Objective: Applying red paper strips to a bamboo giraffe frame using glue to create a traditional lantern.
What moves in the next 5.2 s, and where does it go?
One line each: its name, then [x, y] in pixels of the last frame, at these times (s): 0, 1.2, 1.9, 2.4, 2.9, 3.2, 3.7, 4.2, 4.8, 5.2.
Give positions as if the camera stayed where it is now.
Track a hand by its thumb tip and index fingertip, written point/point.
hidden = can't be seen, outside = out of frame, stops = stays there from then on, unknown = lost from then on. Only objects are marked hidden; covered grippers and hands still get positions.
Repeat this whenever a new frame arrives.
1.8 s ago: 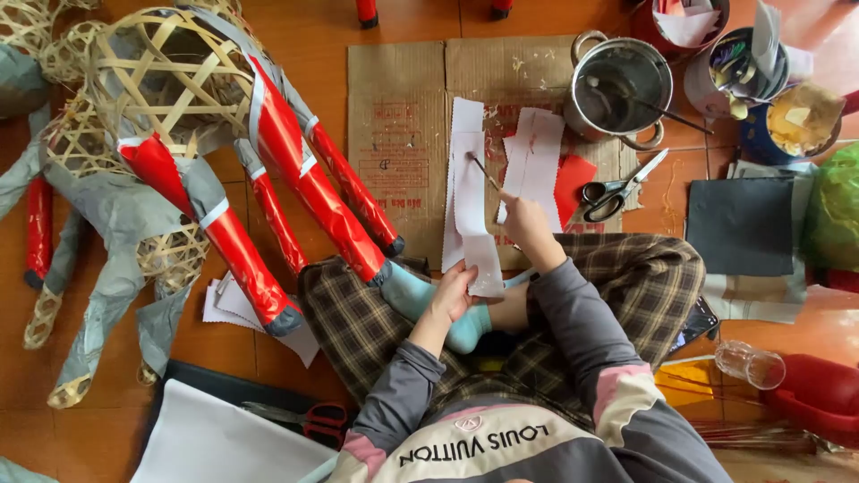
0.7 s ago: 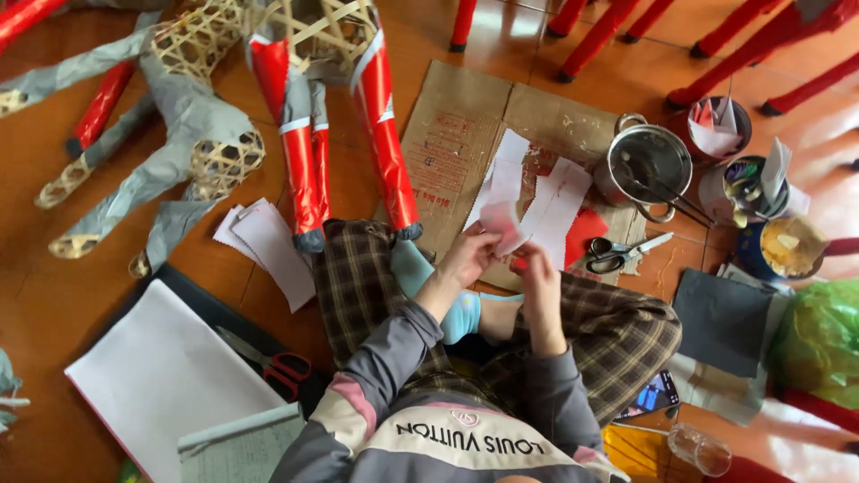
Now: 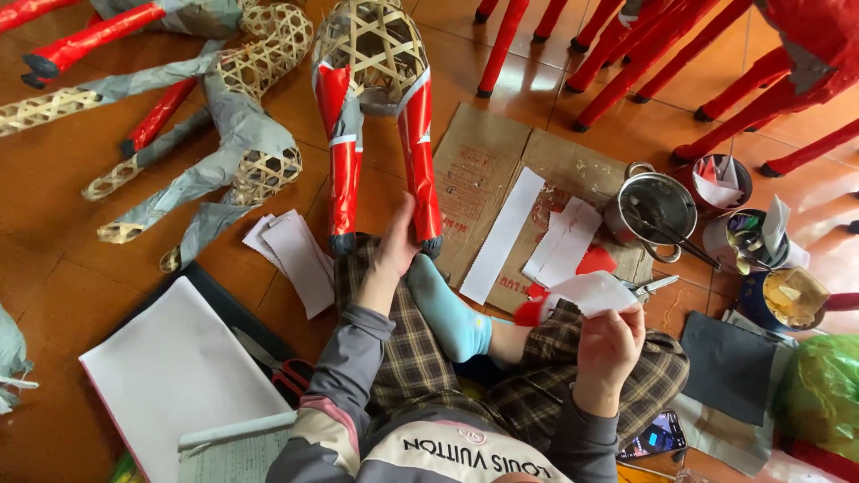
bamboo giraffe frame with red legs: [376, 94] [398, 122] [397, 118] [400, 112] [408, 111] [408, 115] [399, 113] [381, 109] [372, 116] [368, 118]
red paper strip with white back: [591, 291] [445, 175] [408, 151] [397, 146] [406, 147] [414, 151] [396, 145] [420, 122] stops
left hand: [409, 198]/[421, 196] [421, 175]/[406, 145] [398, 137]/[424, 158] [402, 149]/[410, 146] [397, 150]/[407, 140] [395, 159]/[407, 151] [394, 150]/[413, 156] [429, 153]/[408, 121] [431, 144]/[406, 98] [436, 150]/[402, 105]
right hand: [611, 313]/[619, 311] [476, 178]/[480, 178] [406, 140]/[404, 137] [398, 140]/[395, 135] [401, 150]/[406, 145] [405, 174]/[417, 151] [410, 138]/[404, 139] [422, 144]/[434, 117] [435, 113]/[430, 121] [426, 107]/[420, 118]

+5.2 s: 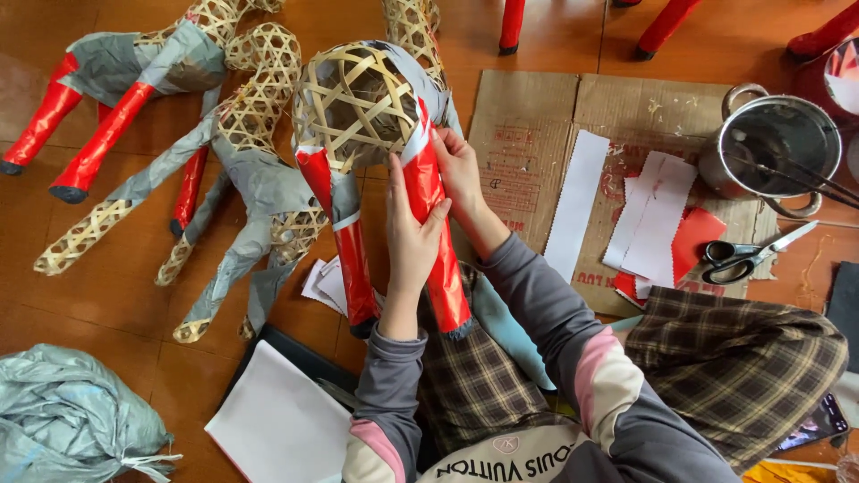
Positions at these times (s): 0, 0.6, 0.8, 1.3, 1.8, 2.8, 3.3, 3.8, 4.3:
bamboo giraffe frame with red legs: [370, 150] [370, 157] [371, 158] [371, 164] [365, 172] [363, 151] [350, 156] [347, 163] [347, 163]
red paper strip with white back: [574, 205] [574, 205] [574, 205] [574, 205] [574, 205] [574, 205] [574, 205] [543, 221] [548, 218]
left hand: [451, 198]/[395, 156] [447, 199]/[391, 156] [449, 204]/[392, 160] [451, 217]/[396, 173] [455, 218]/[394, 179] [465, 283]/[437, 255] [452, 297]/[478, 285] [520, 261]/[521, 267] [516, 256]/[515, 261]
right hand: [430, 131]/[426, 145] [427, 136]/[424, 133] [431, 130]/[427, 132] [430, 119]/[428, 132] [369, 163]/[406, 82] [393, 158]/[401, 77] [508, 230]/[511, 189] [524, 311]/[531, 296] [527, 296]/[535, 288]

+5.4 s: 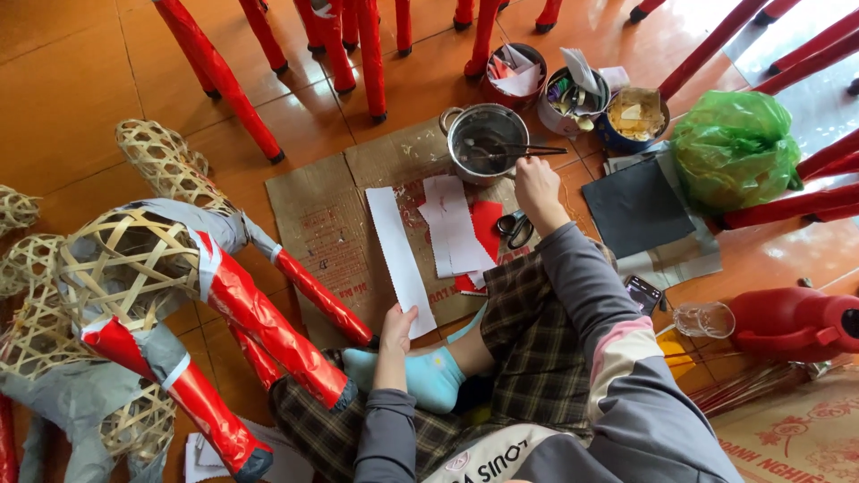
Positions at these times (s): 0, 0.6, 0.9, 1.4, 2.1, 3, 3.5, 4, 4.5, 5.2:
thin glue brush: [513, 153] [497, 151] [495, 152] [495, 153] [480, 157] [405, 228] [401, 244] [445, 321] [471, 295] [377, 228]
left hand: [415, 306]/[410, 299] [415, 307]/[402, 298] [416, 305]/[399, 298] [415, 304]/[400, 297] [413, 304]/[402, 298] [418, 308]/[406, 298] [419, 305]/[417, 302] [418, 303]/[420, 299] [411, 296]/[414, 296] [417, 323]/[415, 323]
right hand: [522, 176]/[524, 169] [518, 166]/[516, 158] [517, 160]/[514, 151] [518, 162]/[516, 154] [505, 174]/[500, 169] [439, 240]/[426, 233] [431, 263]/[423, 253] [482, 337]/[472, 329] [500, 320]/[487, 303] [406, 248]/[391, 237]

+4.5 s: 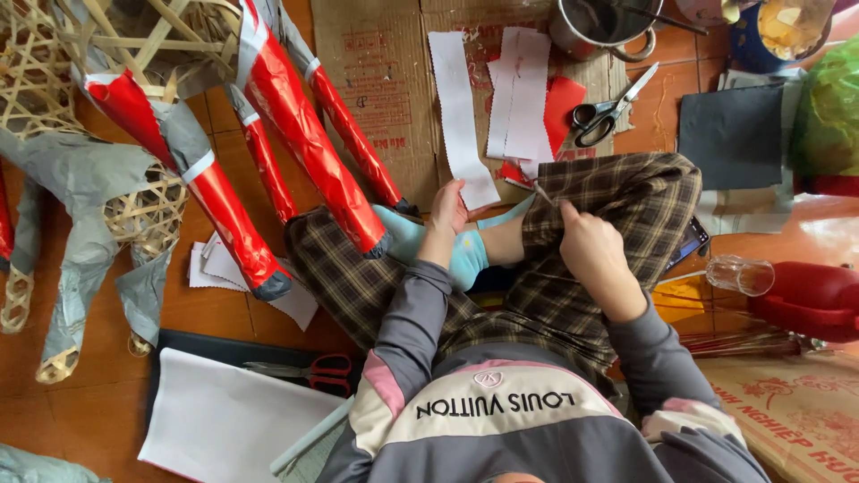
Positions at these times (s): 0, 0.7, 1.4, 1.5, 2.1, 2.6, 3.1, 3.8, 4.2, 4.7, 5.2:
thin glue brush: [544, 195] [452, 81] [462, 90] [498, 93] [615, 57] stops
red paper strip with white back: [458, 121] [466, 149] [466, 147] [465, 148] [458, 161] [481, 157] [510, 219] [300, 347] [288, 233] [174, 127] [132, 146]
left hand: [463, 176]/[465, 177] [470, 207]/[467, 207] [473, 204]/[467, 206] [473, 207]/[466, 207] [466, 212]/[463, 213] [473, 180]/[478, 173] [505, 224]/[505, 215] [209, 347]/[211, 335] [252, 255]/[253, 248] [114, 194]/[120, 196] [71, 207]/[90, 213]
right hand: [571, 231]/[561, 209] [481, 117]/[466, 97] [501, 118]/[482, 102] [514, 108]/[501, 95] [599, 78]/[585, 70] [534, 210]/[514, 204] [514, 249]/[522, 241] [437, 353]/[445, 347] [292, 245]/[297, 242] [202, 62]/[213, 63] [196, 84]/[206, 80]

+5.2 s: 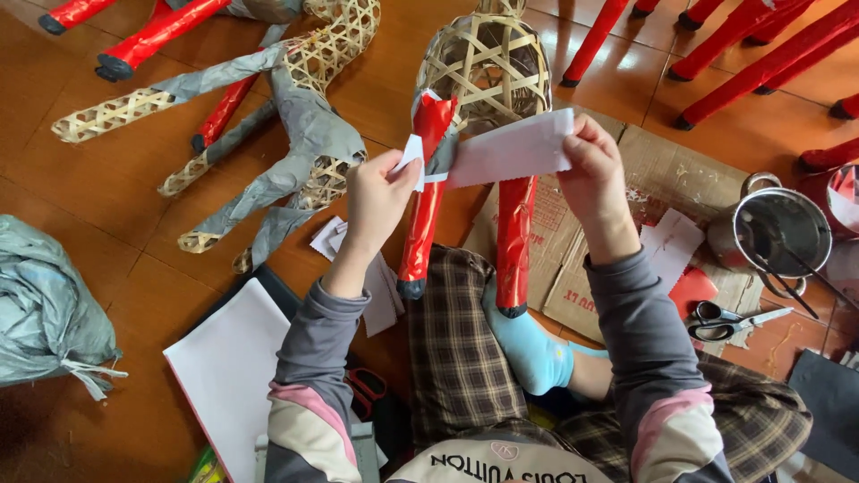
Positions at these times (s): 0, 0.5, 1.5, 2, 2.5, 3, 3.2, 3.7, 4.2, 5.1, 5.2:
bamboo giraffe frame with red legs: [481, 107] [481, 107] [471, 108] [498, 107] [500, 104] [503, 117] [504, 119] [501, 119] [497, 115] stops
red paper strip with white back: [490, 152] [497, 149] [504, 162] [443, 139] [430, 126] [443, 127] [442, 127] [450, 131] [450, 131] [457, 122] [453, 122]
left hand: [417, 162]/[417, 172] [456, 154]/[449, 153] [455, 147]/[459, 145] [440, 183]/[452, 154] [437, 145]/[440, 124] [424, 119]/[428, 126] [416, 111]/[423, 123] [425, 86]/[434, 87] [421, 87]/[424, 78] [405, 191]/[424, 180] [414, 228]/[430, 210]
right hand: [567, 142]/[572, 143] [559, 145]/[563, 151] [557, 158]/[558, 163] [443, 110]/[443, 122] [438, 118]/[429, 123] [487, 147]/[495, 111] [491, 137]/[484, 118] [485, 135]/[478, 119] [486, 140]/[478, 121] [554, 212]/[565, 176] [547, 251]/[561, 214]

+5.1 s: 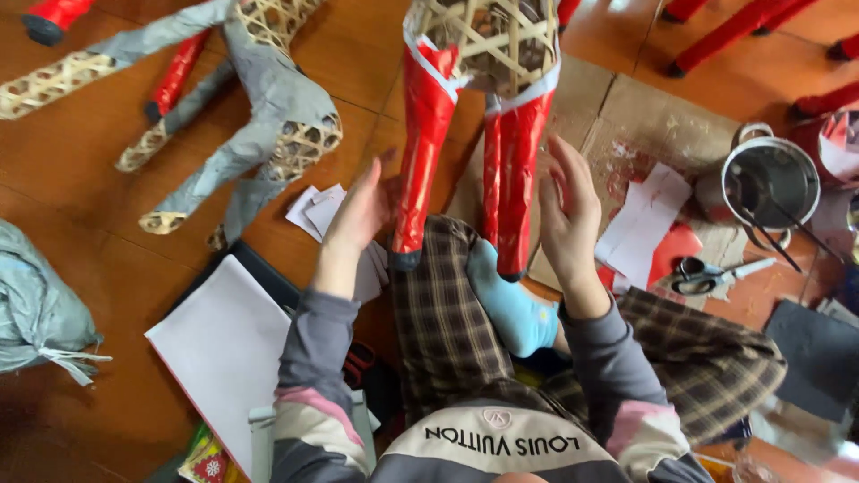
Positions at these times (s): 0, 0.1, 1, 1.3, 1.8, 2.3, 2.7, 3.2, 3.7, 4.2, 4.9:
bamboo giraffe frame with red legs: [481, 67] [473, 66] [467, 83] stops
thin glue brush: [768, 237] [768, 237] [768, 237] [768, 237] [768, 237] [768, 237] [768, 237] [768, 237] [768, 237] [762, 213] [730, 216]
short red paper strip with white back: hidden hidden hidden hidden [656, 233] [621, 237] [604, 235] [572, 220] [575, 219] [572, 217] [580, 222]
short red paper strip with white back: hidden hidden hidden hidden hidden [647, 246] [639, 248] [633, 247] [650, 254] [641, 263] [641, 263]
red paper strip with white back: [646, 224] [646, 224] [646, 224] [646, 224] [646, 224] [685, 264] [676, 262] [673, 263] [671, 258] [689, 258] [689, 258]
left hand: [377, 161]/[398, 147] [388, 202]/[406, 180] [362, 249]/[364, 206] [488, 330]/[503, 312] [581, 256]/[580, 256] [576, 248]/[577, 253] [572, 256]/[571, 246] [547, 248]/[547, 238] [561, 252]/[551, 235] [549, 238]/[547, 236] [559, 247]/[556, 241]
right hand: [536, 179]/[547, 138] [530, 221]/[545, 180] [537, 258]/[551, 207] [633, 268]/[637, 248] [598, 273]/[607, 262] [586, 275]/[585, 264] [602, 276]/[602, 259] [608, 285]/[612, 278] [617, 278]/[619, 276] [758, 238]/[759, 237] [733, 241]/[727, 230]

